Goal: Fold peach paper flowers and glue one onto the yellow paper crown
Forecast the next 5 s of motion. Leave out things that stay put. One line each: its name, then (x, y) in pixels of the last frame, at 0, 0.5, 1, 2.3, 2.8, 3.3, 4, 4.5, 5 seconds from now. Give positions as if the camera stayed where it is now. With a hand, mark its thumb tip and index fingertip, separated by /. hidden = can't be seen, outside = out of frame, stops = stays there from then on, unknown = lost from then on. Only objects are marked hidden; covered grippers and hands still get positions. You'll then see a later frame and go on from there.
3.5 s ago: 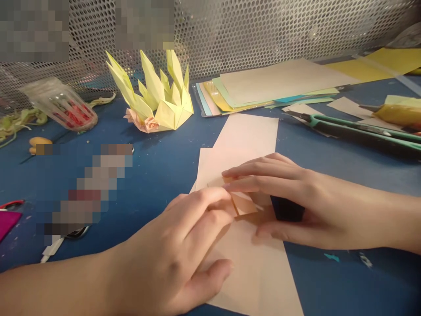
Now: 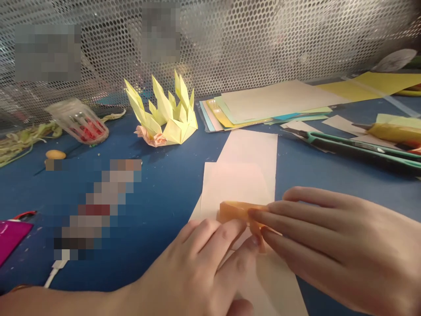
left hand: (248, 292)/(258, 236) (251, 285)/(250, 236) (253, 291)/(249, 229) (234, 270)/(236, 218) (239, 274)/(237, 219) (230, 268)/(223, 219) (234, 270)/(230, 220) (236, 273)/(229, 221) (228, 265)/(227, 218)

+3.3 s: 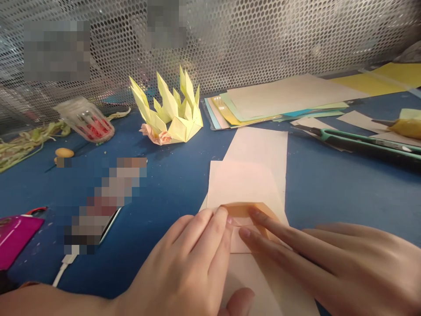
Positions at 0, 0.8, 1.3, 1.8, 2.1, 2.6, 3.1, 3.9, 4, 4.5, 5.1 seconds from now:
folded peach origami paper: (243, 226) (243, 225) (243, 225) (245, 226) (246, 228) (244, 230) (248, 235) (246, 234) (245, 237) (242, 249) (241, 250)
left hand: (239, 272)/(230, 220) (244, 275)/(237, 221) (245, 278)/(237, 222) (237, 270)/(234, 220) (238, 262)/(241, 227) (216, 217)/(228, 217) (235, 217)/(223, 234) (232, 205)/(203, 238) (229, 205)/(205, 242) (239, 223)/(223, 260) (230, 218)/(196, 254)
right hand: (292, 262)/(245, 233) (289, 261)/(250, 236) (290, 260)/(245, 229) (273, 229)/(244, 205) (271, 230)/(249, 215) (273, 235)/(263, 232) (259, 229)/(255, 227) (251, 226)/(252, 235) (254, 225)/(260, 243) (256, 233)/(245, 245) (241, 224)/(251, 246)

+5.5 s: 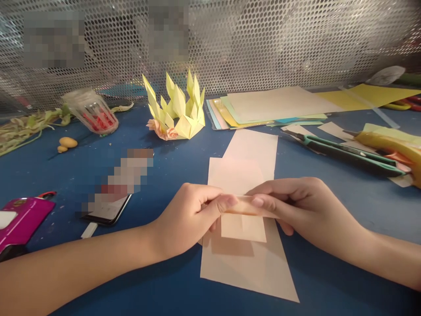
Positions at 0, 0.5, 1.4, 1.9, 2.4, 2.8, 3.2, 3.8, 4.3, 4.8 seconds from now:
folded peach origami paper: (242, 218) (248, 219) (245, 231) (244, 232) (243, 234) (243, 233) (242, 234) (242, 236) (239, 234) (239, 232)
left hand: (239, 195)/(215, 225) (244, 209)/(243, 213) (241, 209)/(240, 221) (250, 221)/(243, 223) (250, 217)/(232, 230) (250, 222)/(234, 230) (250, 221)/(229, 233) (250, 216)/(243, 236) (252, 217)/(238, 235) (245, 210)/(243, 231)
right hand: (245, 196)/(241, 211) (250, 199)/(244, 186) (242, 205)/(245, 216) (239, 206)/(250, 218) (240, 205)/(250, 221) (242, 214)/(242, 221) (242, 206)/(246, 220) (250, 214)/(249, 226) (244, 211)/(251, 225) (248, 214)/(258, 230)

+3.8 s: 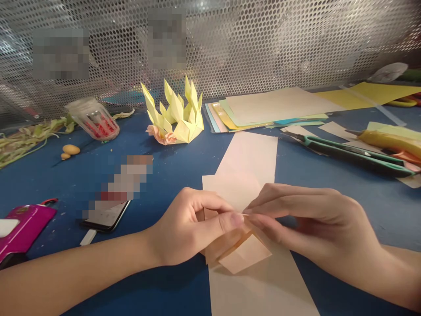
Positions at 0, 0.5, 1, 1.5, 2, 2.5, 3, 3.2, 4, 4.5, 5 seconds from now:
folded peach origami paper: (239, 244) (237, 242) (237, 239) (235, 225) (235, 225) (238, 203) (243, 207) (240, 204) (242, 198) (242, 193) (242, 209)
left hand: (248, 222)/(241, 243) (250, 223)/(236, 242) (242, 215)/(241, 238) (249, 212)/(247, 218) (245, 205)/(244, 219) (239, 199)/(241, 208) (237, 188)/(252, 194) (231, 187)/(246, 180) (231, 210)/(242, 181) (218, 202)/(248, 204) (251, 231)/(234, 212)
right hand: (247, 220)/(246, 232) (241, 217)/(249, 231) (245, 220)/(256, 237) (247, 208)/(261, 223) (246, 198)/(249, 215) (250, 187)/(249, 194) (252, 190)/(248, 187) (246, 224)/(243, 200) (253, 202)/(255, 200) (261, 200)/(267, 207) (248, 208)/(255, 209)

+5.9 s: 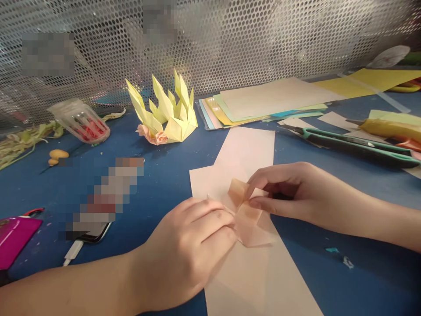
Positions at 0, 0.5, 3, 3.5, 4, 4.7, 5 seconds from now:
folded peach origami paper: (245, 214) (247, 218) (244, 221) (245, 223) (247, 215) (241, 218) (241, 219)
left hand: (224, 233)/(237, 240) (226, 236)/(243, 236) (242, 247)/(253, 231) (244, 255)/(248, 238) (238, 245)/(253, 232) (231, 234)/(232, 210) (234, 237)/(230, 216)
right hand: (245, 202)/(249, 208) (261, 225)/(262, 239) unknown

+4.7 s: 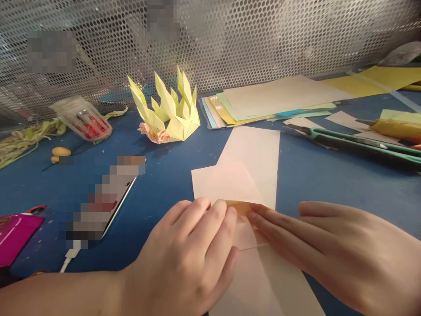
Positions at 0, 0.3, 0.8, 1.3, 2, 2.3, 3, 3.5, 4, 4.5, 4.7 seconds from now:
left hand: (235, 239)/(236, 212) (237, 241)/(234, 218) (234, 243)/(230, 237) (223, 240)/(234, 236) (235, 230)/(227, 215) (233, 231)/(223, 215) (222, 239)/(215, 268) (229, 232)/(229, 227) (229, 229)/(227, 219) (225, 226)/(223, 222) (224, 230)/(221, 231)
right hand: (289, 237)/(249, 228) (284, 246)/(242, 229) (280, 256)/(246, 235) (272, 255)/(241, 228) (279, 257)/(242, 231) (276, 260)/(242, 234) (271, 261)/(244, 232) (282, 235)/(255, 229) (269, 222)/(227, 219) (262, 236)/(221, 220) (263, 229)/(223, 219)

